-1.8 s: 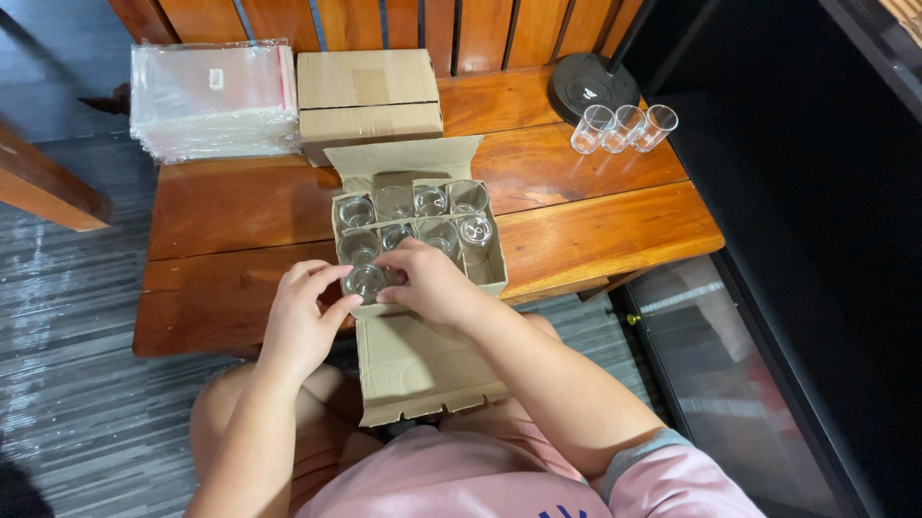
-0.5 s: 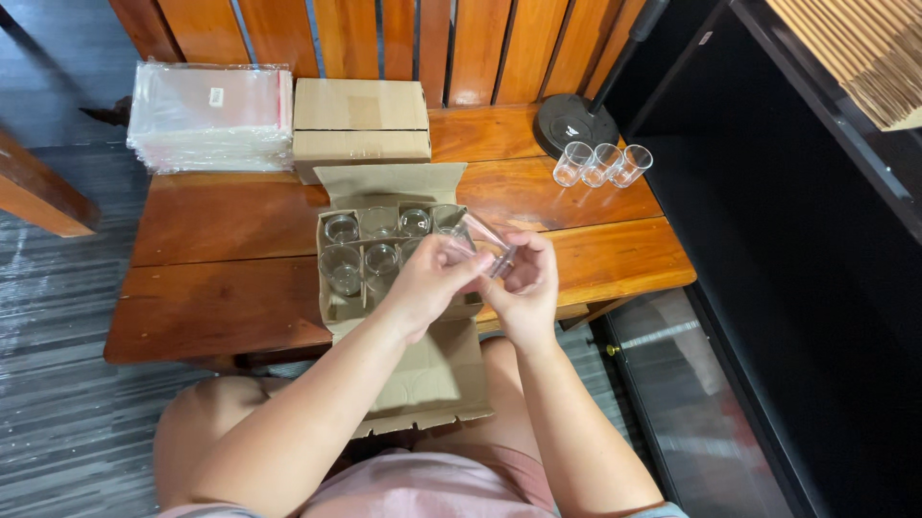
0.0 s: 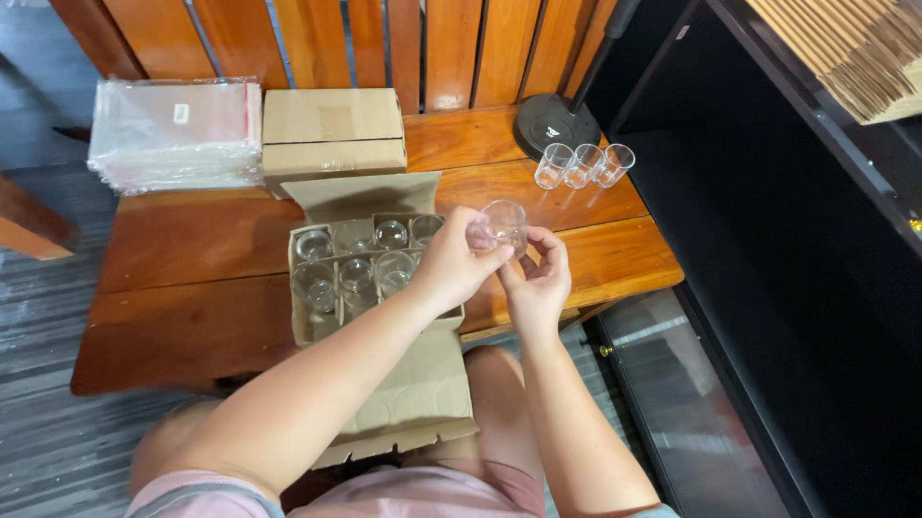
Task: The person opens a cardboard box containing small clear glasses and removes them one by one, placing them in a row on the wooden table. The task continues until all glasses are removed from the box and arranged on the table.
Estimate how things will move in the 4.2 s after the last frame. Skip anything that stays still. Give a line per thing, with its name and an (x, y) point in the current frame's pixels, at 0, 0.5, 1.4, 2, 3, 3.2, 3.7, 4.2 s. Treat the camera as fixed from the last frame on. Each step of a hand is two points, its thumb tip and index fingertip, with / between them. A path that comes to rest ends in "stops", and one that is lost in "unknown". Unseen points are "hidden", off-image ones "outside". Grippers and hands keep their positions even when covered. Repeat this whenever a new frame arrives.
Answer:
small clear glass: (498, 230) (523, 181) (527, 165) (527, 162) (519, 167) stops
left hand: (508, 252)/(484, 222) (529, 202)/(509, 183) (538, 180)/(512, 167) (537, 177)/(504, 160) (419, 282)/(419, 259) stops
right hand: (492, 252)/(527, 234) (519, 202)/(539, 187) (523, 188)/(542, 173) (523, 187)/(541, 175) (435, 288)/(450, 252) stops

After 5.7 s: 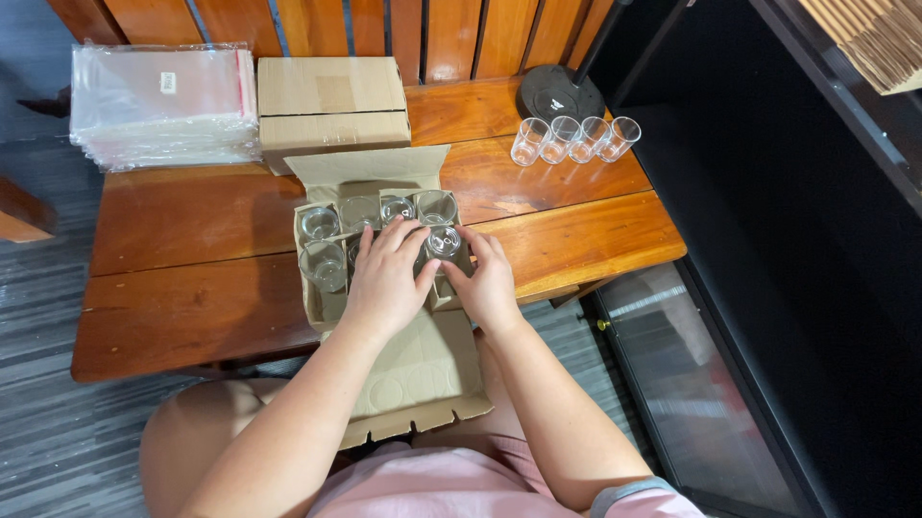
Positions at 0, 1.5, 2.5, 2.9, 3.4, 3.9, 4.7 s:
small clear glass: (444, 243) (444, 243) (518, 231) (574, 225) (612, 195) (630, 169) (631, 164)
left hand: (437, 262)/(428, 231) (435, 261)/(429, 233) (503, 226)/(505, 234) (577, 225)/(555, 222) (612, 204)/(603, 181) (627, 189)/(611, 164) (625, 191)/(612, 166)
right hand: (444, 266)/(458, 228) (439, 270)/(455, 231) (508, 251)/(552, 215) (557, 247)/(598, 219) (599, 209)/(628, 191) (613, 178)/(643, 167) (625, 188)/(658, 169)

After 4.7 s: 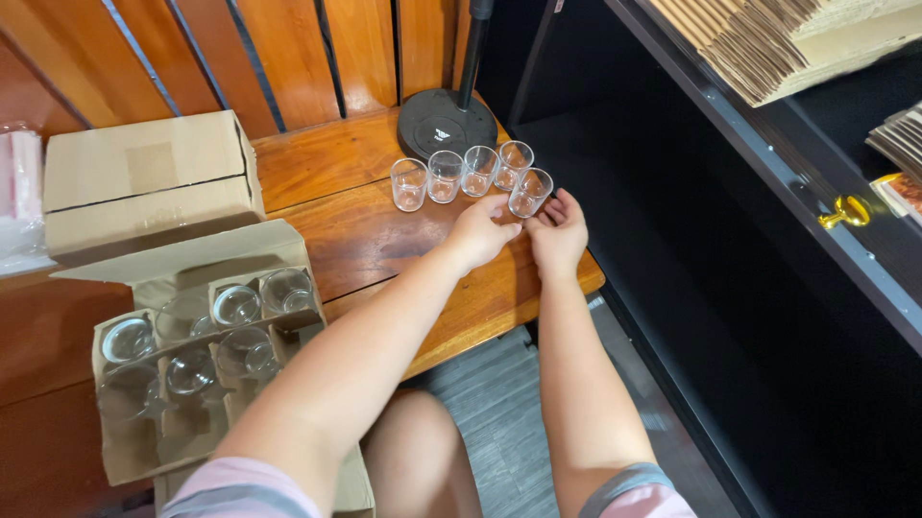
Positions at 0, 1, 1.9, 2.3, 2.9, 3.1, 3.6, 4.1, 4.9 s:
small clear glass: (248, 355) (248, 355) (246, 352) (244, 353) (245, 351) (243, 352) (245, 354) (236, 352) (424, 270)
left hand: (521, 226)/(507, 196) (221, 376)/(215, 343) (214, 370)/(211, 340) (215, 372)/(208, 343) (215, 376)/(210, 343) (216, 376)/(209, 342) (219, 384)/(212, 344) (211, 388)/(198, 335) (411, 294)/(411, 247)
right hand: (525, 219)/(559, 192) (267, 380)/(269, 332) (248, 384)/(257, 328) (248, 384)/(255, 326) (247, 387)/(258, 329) (247, 387)/(258, 329) (251, 389)/(258, 332) (237, 389)/(263, 326) (406, 300)/(446, 255)

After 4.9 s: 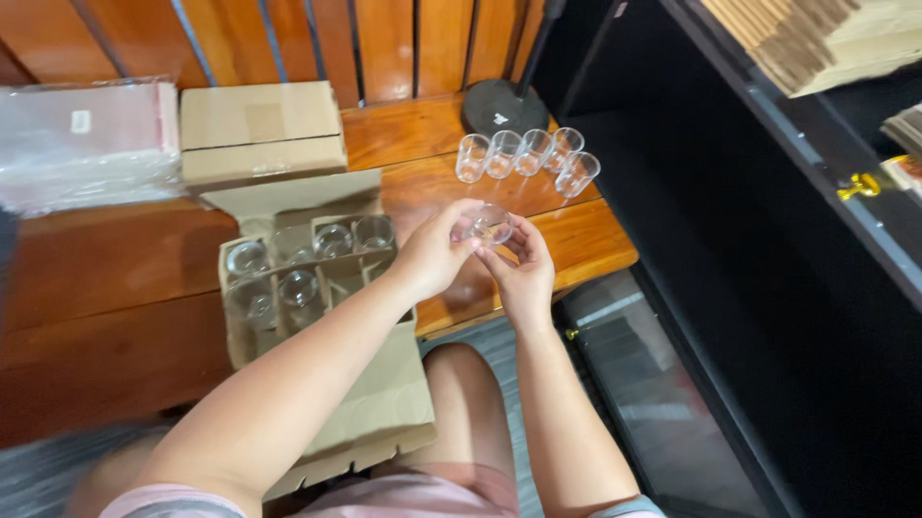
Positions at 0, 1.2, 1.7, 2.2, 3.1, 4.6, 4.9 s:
small clear glass: (488, 226) (545, 174) stops
left hand: (476, 245)/(479, 206) (550, 194)/(533, 168) (546, 190)/(532, 165) (538, 201)/(525, 182) (273, 294)/(273, 277) (277, 290)/(280, 270) (278, 291)/(281, 271)
right hand: (473, 249)/(509, 214) (532, 192)/(561, 179) (535, 187)/(563, 179) (550, 200)/(566, 190) (305, 296)/(301, 267) (304, 305)/(301, 265) (304, 307)/(302, 266)

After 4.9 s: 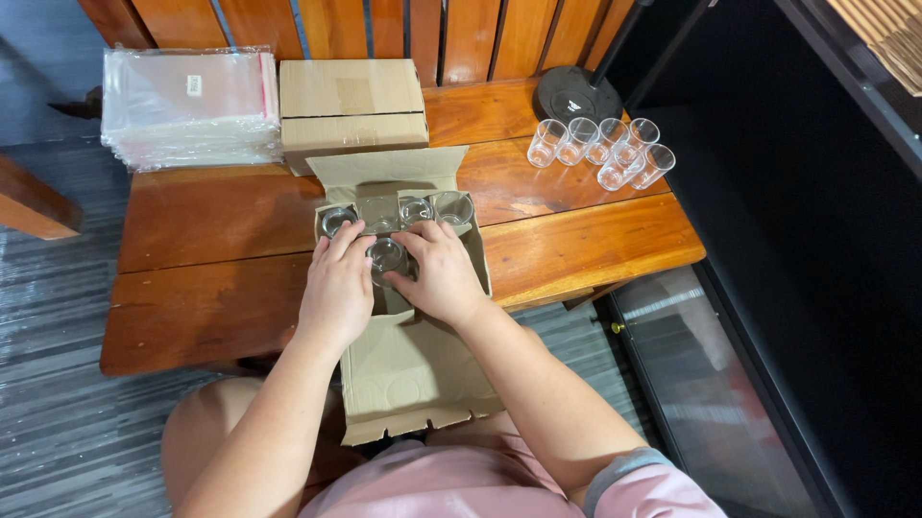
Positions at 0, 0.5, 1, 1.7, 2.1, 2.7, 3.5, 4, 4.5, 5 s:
small clear glass: (386, 258) (387, 257) (389, 246) (522, 227) (566, 204) (595, 166) stops
left hand: (370, 260)/(372, 242) (367, 257)/(371, 242) (357, 250)/(372, 228) (508, 210)/(499, 226) (564, 221)/(550, 187) (583, 187)/(580, 159) (590, 181)/(577, 158) (598, 208)/(594, 194) (356, 229)/(352, 218) (331, 285)/(314, 254)
right hand: (394, 277)/(396, 238) (390, 281)/(396, 240) (384, 275)/(397, 230) (508, 255)/(550, 208) (555, 229)/(591, 200) (583, 193)/(610, 171) (587, 188)/(608, 172) (585, 192)/(608, 184) (524, 192)/(532, 183) (367, 283)/(367, 241)

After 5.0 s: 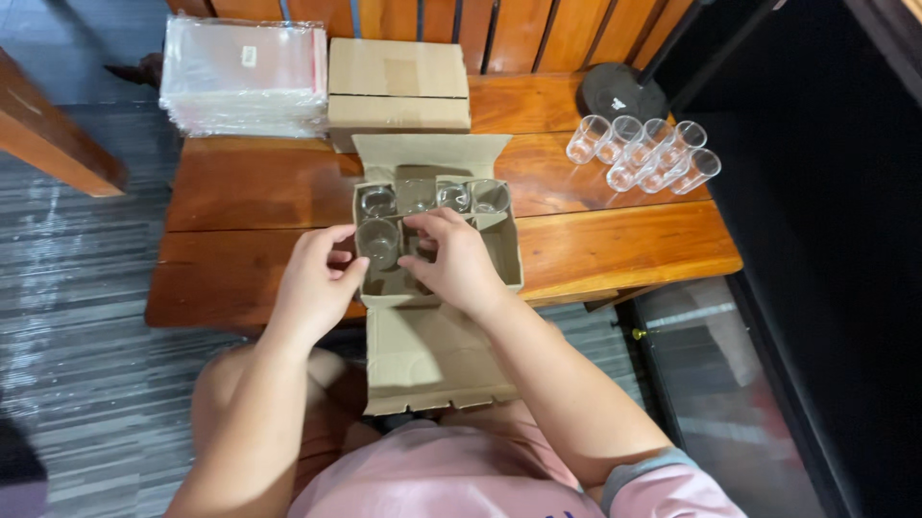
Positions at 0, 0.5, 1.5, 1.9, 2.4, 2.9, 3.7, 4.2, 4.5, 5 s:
small clear glass: (377, 242) (379, 243) (378, 241) (379, 239) (417, 219) (553, 183) (610, 160) (610, 160) (603, 167) (603, 167)
left hand: (365, 262)/(351, 230) (363, 258)/(358, 229) (368, 265)/(358, 227) (368, 262)/(359, 228) (405, 247)/(397, 201) (550, 212)/(545, 163) (606, 181)/(588, 153) (607, 182)/(589, 155) (604, 205)/(589, 177) (321, 350)/(329, 312)
right hand: (400, 263)/(404, 222) (386, 265)/(395, 226) (384, 269)/(399, 233) (382, 267)/(400, 229) (412, 247)/(432, 207) (540, 205)/(573, 176) (594, 186)/(617, 173) (586, 190)/(619, 175) (597, 224)/(608, 216) (552, 405)/(532, 364)

